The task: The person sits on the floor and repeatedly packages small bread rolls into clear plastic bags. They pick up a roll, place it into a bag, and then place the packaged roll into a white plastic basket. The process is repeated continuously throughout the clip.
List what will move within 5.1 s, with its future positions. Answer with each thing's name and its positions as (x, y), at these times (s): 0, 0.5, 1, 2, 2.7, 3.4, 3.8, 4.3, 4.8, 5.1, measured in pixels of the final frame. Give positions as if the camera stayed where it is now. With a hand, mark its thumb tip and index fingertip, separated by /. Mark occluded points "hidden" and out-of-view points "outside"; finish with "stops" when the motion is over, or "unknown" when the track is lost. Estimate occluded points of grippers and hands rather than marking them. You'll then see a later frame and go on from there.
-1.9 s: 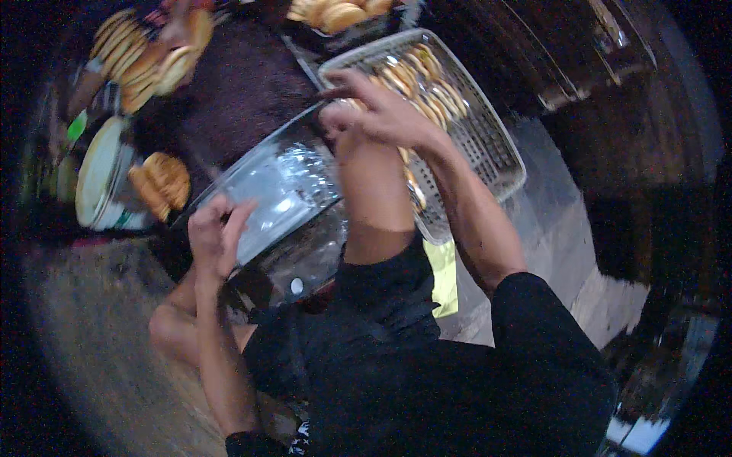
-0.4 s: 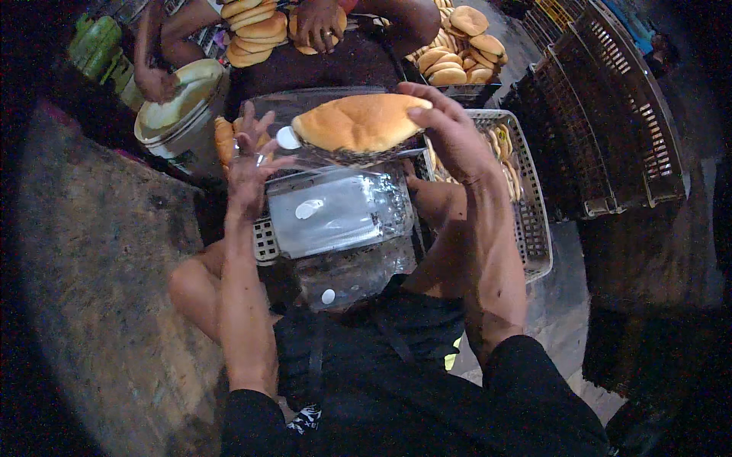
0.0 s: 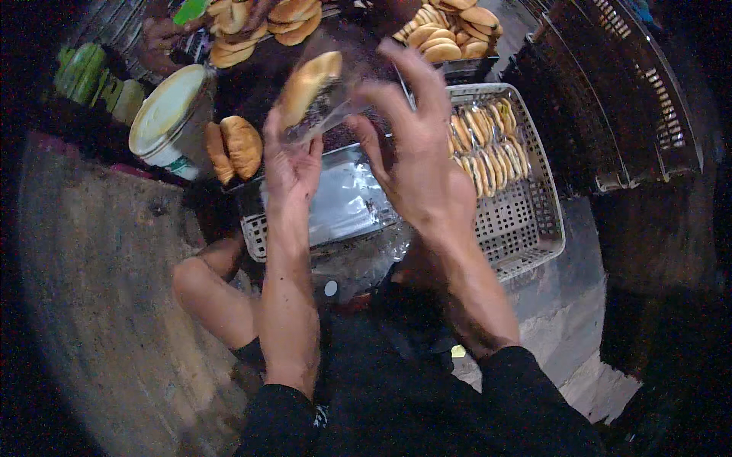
filled bread roll: (311, 87) (480, 209) hidden hidden hidden hidden hidden hidden hidden hidden
clear plastic bag: (318, 96) (480, 209) hidden hidden hidden hidden hidden hidden hidden hidden
filled bread roll: hidden (258, 18) (258, 18) (359, 118) (342, 95) hidden hidden hidden hidden hidden
clear plastic bag: hidden hidden (327, 148) (244, 138) (343, 104) hidden hidden hidden hidden hidden
filled bread roll: hidden hidden hidden hidden hidden (279, 59) (279, 59) (279, 59) (360, 99) (317, 127)
clear plastic bag: hidden hidden hidden hidden hidden hidden (354, 165) (215, 183) (238, 140) (302, 125)
left hand: (281, 110)/(298, 100) (344, 211)/(320, 224) (363, 174)/(369, 193) (181, 171)/(197, 153) (323, 93)/(332, 95) (345, 215)/(334, 227) (308, 167)/(346, 170) (174, 199)/(190, 200) (179, 176)/(199, 162) (259, 137)/(281, 122)
right hand: (358, 126)/(374, 65) (476, 227)/(487, 215) (356, 156)/(358, 148) (391, 90)/(383, 79) (392, 117)/(386, 70) (423, 146)/(437, 112) (396, 156)/(395, 162) (280, 161)/(296, 142) (373, 67)/(373, 58) (341, 104)/(353, 83)

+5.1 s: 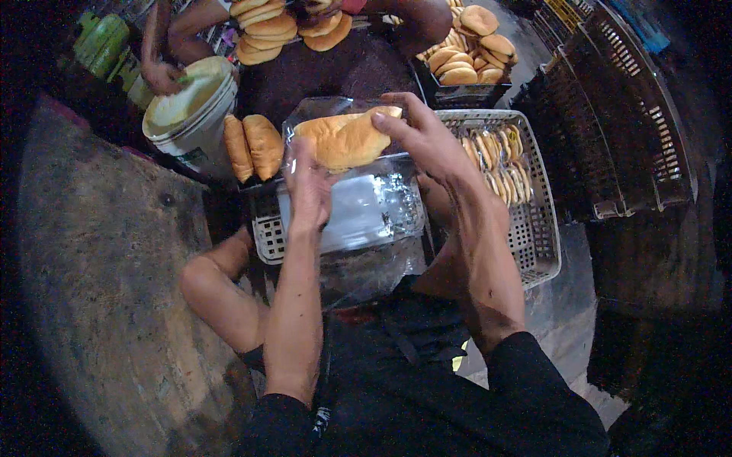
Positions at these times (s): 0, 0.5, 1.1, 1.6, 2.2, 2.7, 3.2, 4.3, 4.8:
filled bread roll: (345, 138) (482, 128) hidden hidden hidden hidden hidden hidden hidden
clear plastic bag: (337, 135) (484, 126) hidden hidden hidden hidden hidden hidden hidden
filled bread roll: hidden hidden (283, 118) (283, 118) (283, 118) (272, 123) (350, 132) hidden hidden
clear plastic bag: hidden hidden (356, 203) (373, 150) (241, 152) (233, 126) (316, 136) hidden hidden
left hand: (291, 140)/(312, 128) (399, 144)/(387, 159) (389, 208)/(370, 217) (328, 130)/(330, 140) (187, 165)/(213, 155) (194, 170)/(211, 154) (237, 161)/(255, 142) (355, 217)/(340, 233) (335, 147)/(360, 151)
right hand: (383, 121)/(391, 101) (488, 155)/(499, 132) (433, 183)/(430, 158) (423, 148)/(419, 157) (363, 100)/(386, 102) (317, 136)/(331, 117) (401, 99)/(399, 95) (497, 170)/(508, 153) (442, 178)/(440, 181)

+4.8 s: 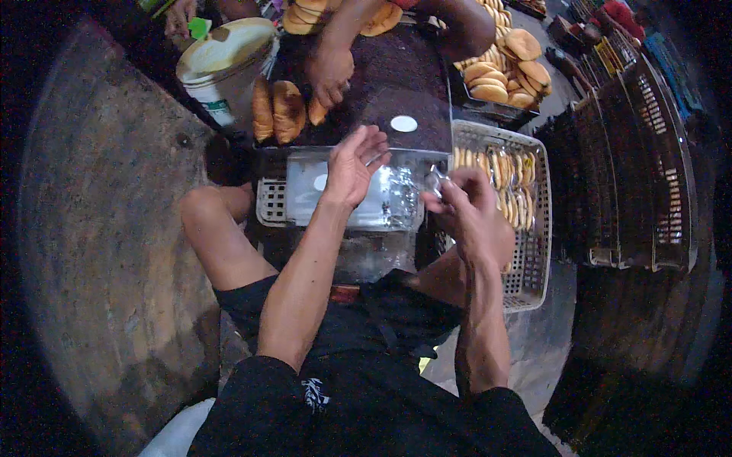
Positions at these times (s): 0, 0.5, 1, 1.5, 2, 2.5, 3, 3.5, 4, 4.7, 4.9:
filled bread roll: (319, 106) (315, 103) (404, 135) (373, 103) (508, 164) (499, 164) (488, 165) hidden hidden hidden hidden
clear plastic bag: (406, 137) (239, 118) (297, 111) (368, 102) (509, 162) (499, 164) (488, 165) hidden hidden hidden hidden
filled bread roll: hidden hidden hidden hidden (309, 107) (309, 107) (309, 107) (309, 107) (309, 107) (384, 108) (386, 98)
clear plastic bag: hidden hidden hidden hidden hidden hidden (329, 201) (360, 167) (386, 118) (256, 106) (323, 99)
left hand: (355, 126)/(378, 136) (191, 151)/(215, 150) (221, 115)/(237, 103) (332, 110)/(352, 102) (409, 137)/(387, 131) (273, 181)/(269, 188) (334, 190)/(313, 201) (352, 175)/(333, 186) (322, 118)/(335, 124) (222, 130)/(245, 129) (260, 115)/(282, 109)
right hand: (447, 179)/(445, 182) (314, 133)/(334, 113) (429, 100)/(423, 88) (430, 130)/(441, 112) (529, 216)/(529, 213) (493, 168)/(510, 163) (526, 246)/(526, 238) (444, 176)/(447, 149) (405, 157)/(399, 163) (421, 91)/(419, 88) (433, 78)/(429, 75)

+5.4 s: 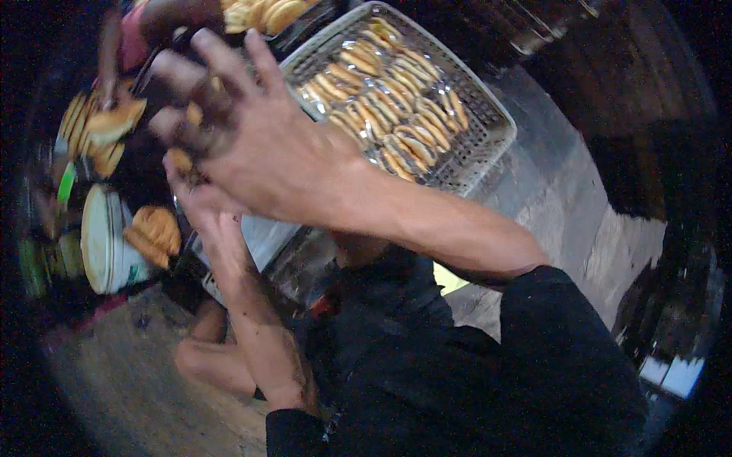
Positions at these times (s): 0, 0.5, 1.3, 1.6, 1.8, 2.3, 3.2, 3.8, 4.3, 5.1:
filled bread roll: (194, 126) (458, 83) (440, 76) hidden hidden hidden hidden hidden hidden hidden
clear plastic bag: (194, 131) (457, 80) (440, 76) hidden hidden hidden hidden hidden hidden hidden
filled bread roll: (117, 121) (117, 121) (117, 121) (117, 121) (117, 121) (148, 206) (157, 187) (474, 110) (459, 114) hidden
clear plastic bag: hidden hidden (244, 217) (187, 198) (186, 173) (151, 282) (171, 184) (474, 118) (459, 122) hidden
left hand: (164, 153)/(192, 124) (209, 189)/(219, 197) (241, 229)/(242, 249) (206, 210)/(218, 214) (152, 225)/(165, 209) (143, 327)/(157, 314) (152, 216)/(168, 190) (237, 182)/(239, 201) (250, 239)/(247, 258) (112, 286)/(123, 280)
right hand: (203, 147)/(182, 111) (463, 75)/(479, 61) (321, 58)/(319, 48) (198, 184)/(200, 180) (229, 166)/(235, 166) (175, 209)/(166, 193) (172, 166)/(174, 137) (461, 106)/(488, 101) (445, 85)/(455, 89) (153, 208)/(160, 194)

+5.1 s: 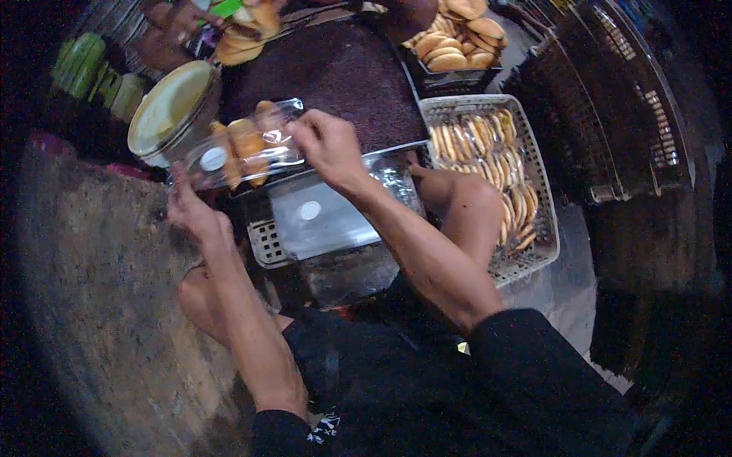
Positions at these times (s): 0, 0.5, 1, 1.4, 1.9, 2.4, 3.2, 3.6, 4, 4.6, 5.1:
filled bread roll: (272, 128) (350, 119) (331, 115) (523, 195) hidden hidden hidden hidden hidden hidden hidden
clear plastic bag: (242, 146) (217, 154) (327, 123) (523, 192) hidden hidden hidden hidden hidden hidden hidden
filled bread roll: hidden (274, 134) (274, 134) (274, 134) (274, 134) (274, 134) (344, 129) (365, 112) (522, 247) (480, 260) (480, 260)
clear plastic bag: hidden hidden hidden hidden hidden (285, 156) (310, 137) (367, 119) (522, 247) (480, 260) (480, 260)
left hand: (177, 167)/(189, 170) (175, 191)/(185, 177) (292, 138)/(309, 124) (416, 153)/(387, 161) (347, 209)/(334, 220) (228, 166)/(237, 171) (222, 174)/(243, 154) (320, 115)/(328, 112) (360, 203)/(333, 216) (350, 216)/(337, 234) (259, 159)/(276, 158)
right hand: (293, 136)/(301, 129) (374, 95)/(362, 83) (391, 161)/(407, 111) (523, 191)/(544, 183) (391, 175)/(404, 139) (317, 142)/(326, 147) (382, 97)/(374, 95) (415, 145)/(440, 95) (517, 230)/(537, 236) (492, 165)/(497, 156) (369, 151)/(366, 165)

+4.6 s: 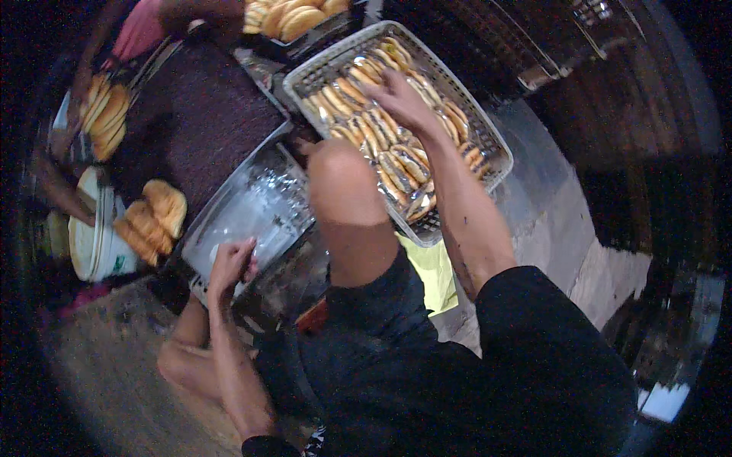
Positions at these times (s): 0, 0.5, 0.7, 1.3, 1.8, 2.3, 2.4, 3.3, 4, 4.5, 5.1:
filled bread roll: (166, 206) (166, 206) (166, 206) (188, 174) (183, 147) (481, 156) (468, 171) (476, 193) stops
clear plastic bag: hidden (177, 212) (145, 257) (168, 210) (183, 159) (481, 156) (467, 171) (476, 193) stops
left hand: (254, 238)/(253, 259) (146, 242)/(161, 229) (122, 292)/(132, 286) (118, 276)/(128, 241) (148, 187)/(171, 165) (153, 162)/(138, 155) (140, 159)/(130, 147) (210, 210)/(210, 196) (246, 194)/(247, 178) (166, 166)/(173, 159) unknown
right hand: (372, 109)/(381, 94) (201, 190)/(213, 201) (162, 221)/(172, 203) (192, 129)/(189, 122) (182, 179)/(150, 153) (475, 155)/(503, 145) (465, 184)/(477, 187) (556, 387)/(563, 408) (569, 415)/(575, 424) (561, 412)/(561, 422) (528, 399)/(552, 402)

